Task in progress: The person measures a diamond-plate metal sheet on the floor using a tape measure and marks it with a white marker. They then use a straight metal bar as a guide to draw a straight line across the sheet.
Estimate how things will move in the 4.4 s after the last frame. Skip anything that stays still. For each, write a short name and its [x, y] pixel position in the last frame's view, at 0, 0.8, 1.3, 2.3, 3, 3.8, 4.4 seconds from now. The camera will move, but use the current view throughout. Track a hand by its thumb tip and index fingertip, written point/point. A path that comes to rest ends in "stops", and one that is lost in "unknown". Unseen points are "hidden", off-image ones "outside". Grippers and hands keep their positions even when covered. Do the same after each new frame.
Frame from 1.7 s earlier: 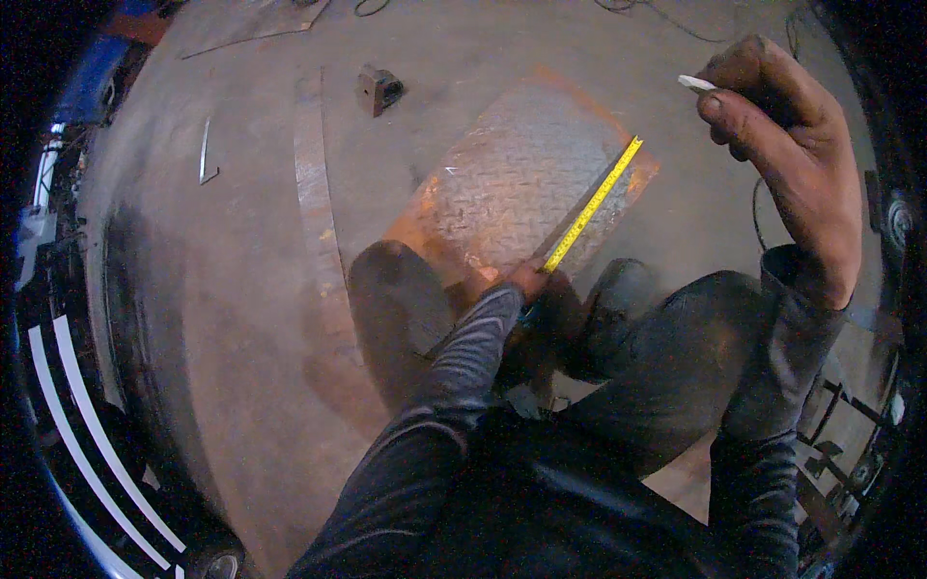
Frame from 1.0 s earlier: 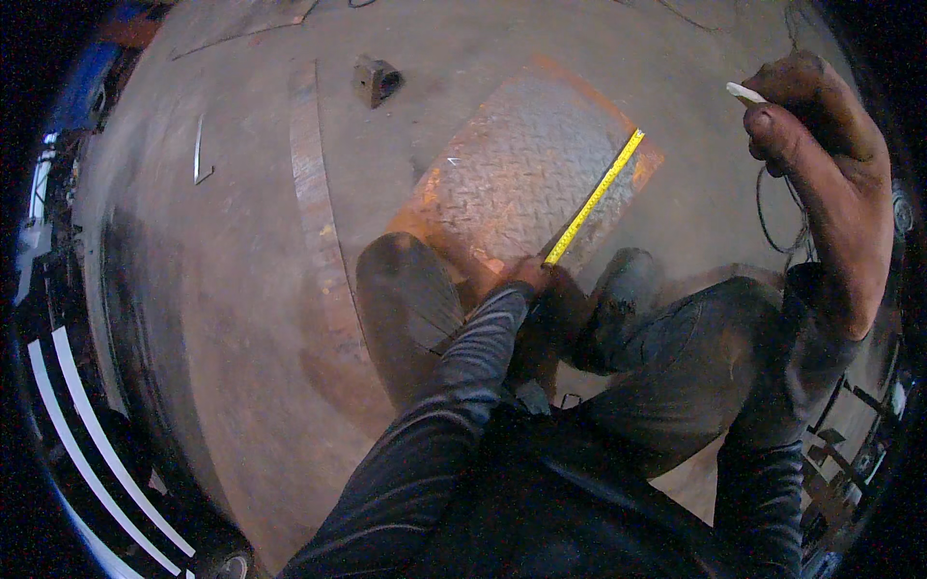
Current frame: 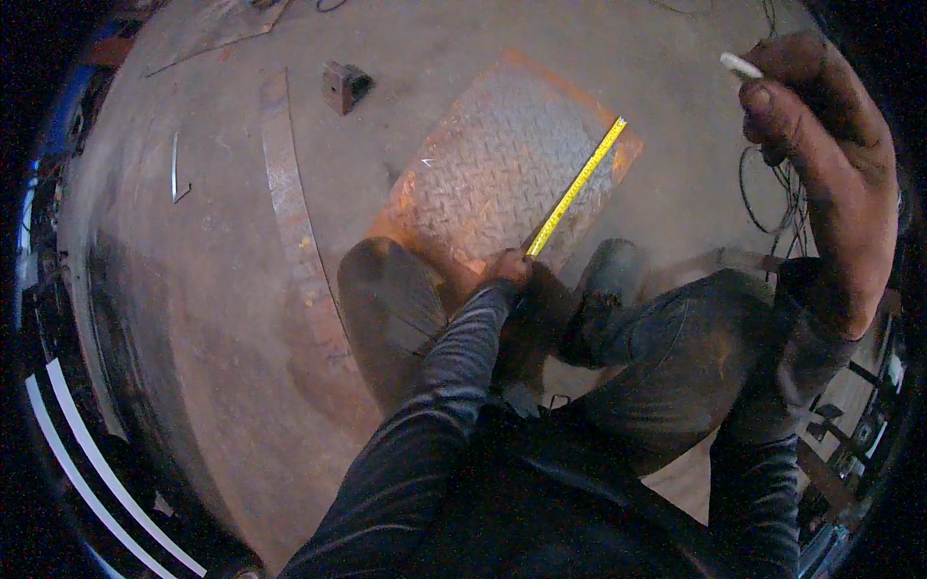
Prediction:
blue tape measure with yellow blade: [566, 198] [556, 201] [556, 205] [559, 201] [554, 203] [430, 112] [432, 133]
white chalk marker: [742, 67] [766, 89] [567, 241] [548, 239] [550, 226] [603, 214] [606, 215]
left hand: [534, 256]/[524, 257] [516, 265]/[508, 271] [512, 282]/[502, 284] [522, 263]/[506, 277] [515, 271]/[505, 277] [392, 157]/[387, 157] [403, 184]/[398, 187]
right hand: [754, 93]/[752, 77] [762, 106]/[753, 100] [573, 244]/[575, 237] [550, 245]/[548, 233] [554, 233]/[554, 226] [604, 217]/[605, 221] [609, 220]/[610, 221]

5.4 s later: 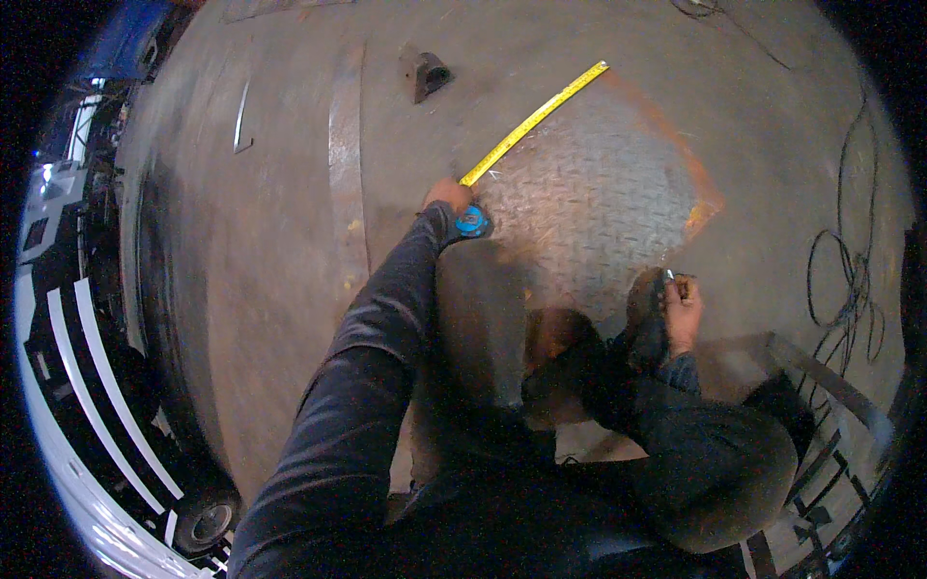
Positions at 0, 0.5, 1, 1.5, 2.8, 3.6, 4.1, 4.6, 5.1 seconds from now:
blue tape measure with yellow blade: [514, 136] [594, 137] [637, 251] [631, 242] stops
white chalk marker: [671, 275] [677, 275] [678, 275] [676, 273] [611, 322] [606, 299] [609, 289] stops
left hand: [478, 192]/[464, 191] [560, 181]/[549, 184] [587, 304]/[579, 305] [583, 300]/[576, 300] [580, 307]/[566, 308] [580, 303]/[566, 310] stops
right hand: [675, 284]/[677, 285] [675, 282]/[677, 282] [676, 283]/[678, 282] [674, 281]/[675, 281] [616, 331]/[616, 317] [610, 306]/[614, 295] [611, 298]/[615, 286] stops

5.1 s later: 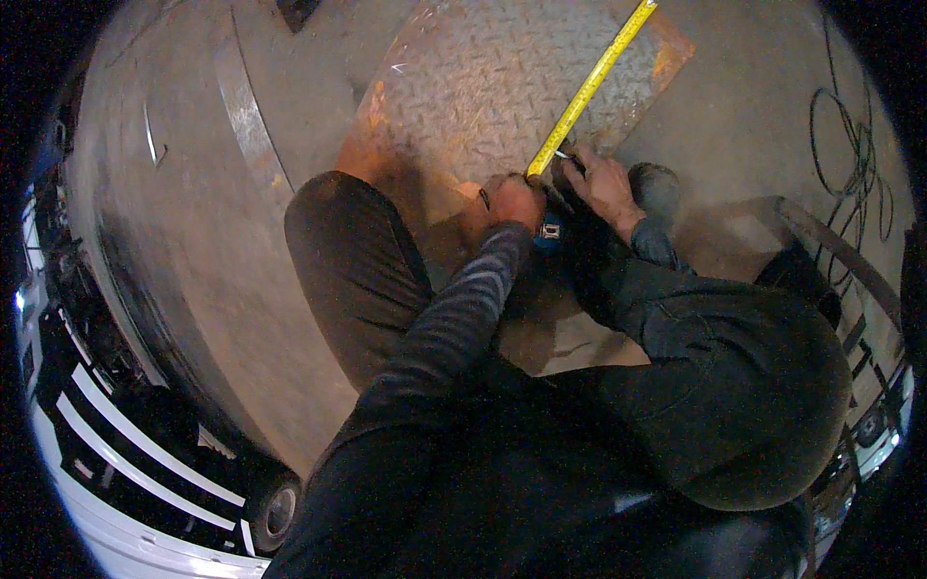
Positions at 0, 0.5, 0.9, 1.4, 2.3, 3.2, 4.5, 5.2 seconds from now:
blue tape measure with yellow blade: [578, 104] [566, 107] [564, 104] [562, 101] [567, 109] [566, 109] [200, 256] [336, 334]
left hand: [538, 175]/[522, 189] [537, 174]/[524, 190] [538, 174]/[525, 190] [538, 177]/[526, 189] [538, 185]/[526, 190] [537, 181]/[525, 187] [199, 209]/[217, 202] [407, 262]/[408, 262]
right hand: [567, 165]/[571, 150] [569, 161]/[578, 150] [575, 162]/[583, 151] [571, 173]/[576, 161] [566, 169]/[573, 151] [560, 165]/[558, 142] [566, 164]/[558, 141] [785, 157]/[781, 147]

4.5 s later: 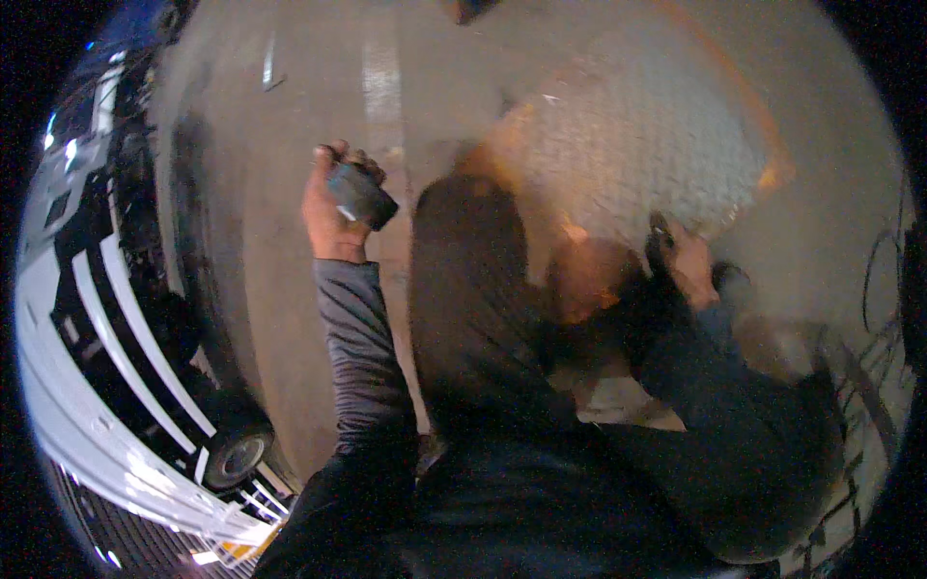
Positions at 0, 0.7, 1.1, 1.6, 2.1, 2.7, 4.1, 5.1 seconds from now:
blue tape measure with yellow blade: [361, 195] [450, 309] [444, 321] [452, 329] stops
white chalk marker: hidden hidden hidden [893, 373] [896, 339] [897, 295] hidden hidden
long flat metal bar: [384, 123] [384, 123] [384, 123] [406, 125] [374, 136] [381, 137] [409, 135] [515, 105]
left hand: [326, 152]/[346, 153] [481, 279]/[481, 279] [453, 290]/[445, 289] [424, 269]/[398, 262] [414, 275]/[383, 273] [421, 273]/[390, 270] [472, 288]/[465, 286] [521, 203]/[519, 198]
right hand: [658, 238]/[657, 215] [837, 282]/[836, 273] unknown

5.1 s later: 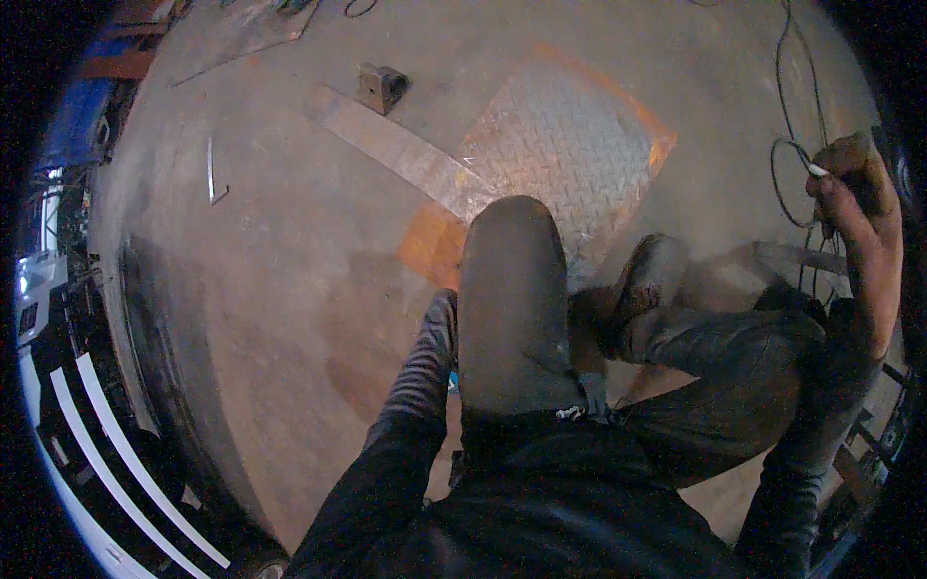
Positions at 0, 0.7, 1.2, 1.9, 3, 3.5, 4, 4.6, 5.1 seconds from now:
white chalk marker: [818, 171] [865, 230] [862, 315] hidden hidden hidden hidden hidden hidden
long flat metal bar: [439, 175] [430, 179] [439, 190] [446, 188] [436, 189] [441, 189] [446, 189] [463, 194] [460, 198]
left hand: [461, 260]/[458, 257] [456, 223]/[459, 229] [461, 218]/[460, 221] [466, 215]/[464, 223] [494, 250]/[486, 244] [518, 238]/[492, 249] [504, 250]/[492, 256] [519, 260]/[521, 264] [523, 264]/[513, 267]
right hand: [834, 181]/[826, 146] [879, 239]/[873, 205] [871, 311]/[872, 283] [726, 214]/[719, 213] [579, 269]/[575, 254] [578, 287]/[570, 268] [579, 263]/[578, 242] [606, 274]/[611, 262] [597, 269]/[599, 263]

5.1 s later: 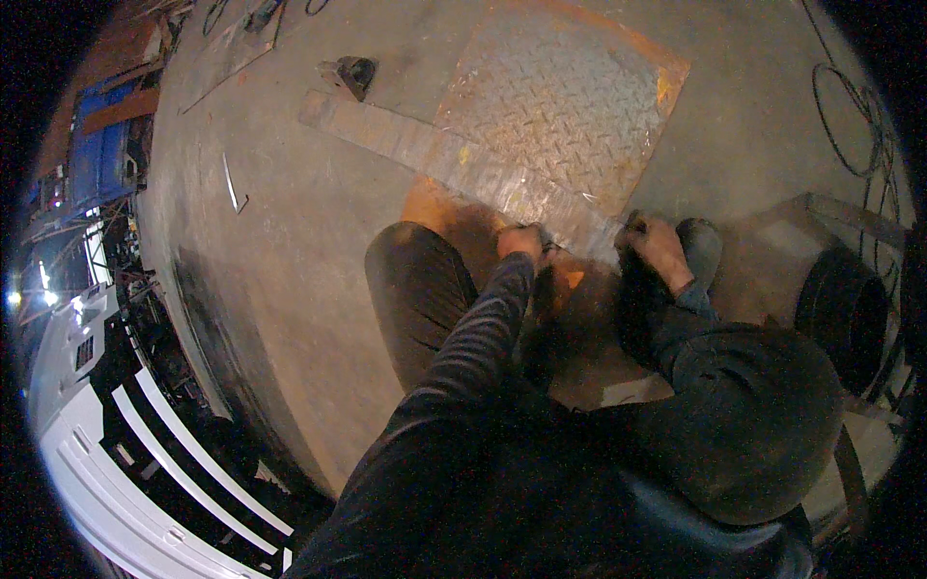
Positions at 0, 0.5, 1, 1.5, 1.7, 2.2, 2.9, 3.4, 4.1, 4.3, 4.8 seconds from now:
left hand: [549, 229]/[541, 233] [549, 237]/[550, 240] [513, 206]/[512, 205] [525, 214]/[523, 214] [516, 217]/[508, 212] [511, 205]/[504, 207] [525, 220]/[515, 212] [520, 215]/[514, 214] [519, 211]/[487, 209] stops
right hand: [629, 236]/[634, 228] [632, 241]/[637, 232] [635, 242]/[634, 236] [648, 240]/[649, 224] [640, 238]/[641, 222] [634, 245]/[634, 230] [642, 240]/[650, 229] [634, 243]/[641, 234] [637, 238]/[645, 230] stops

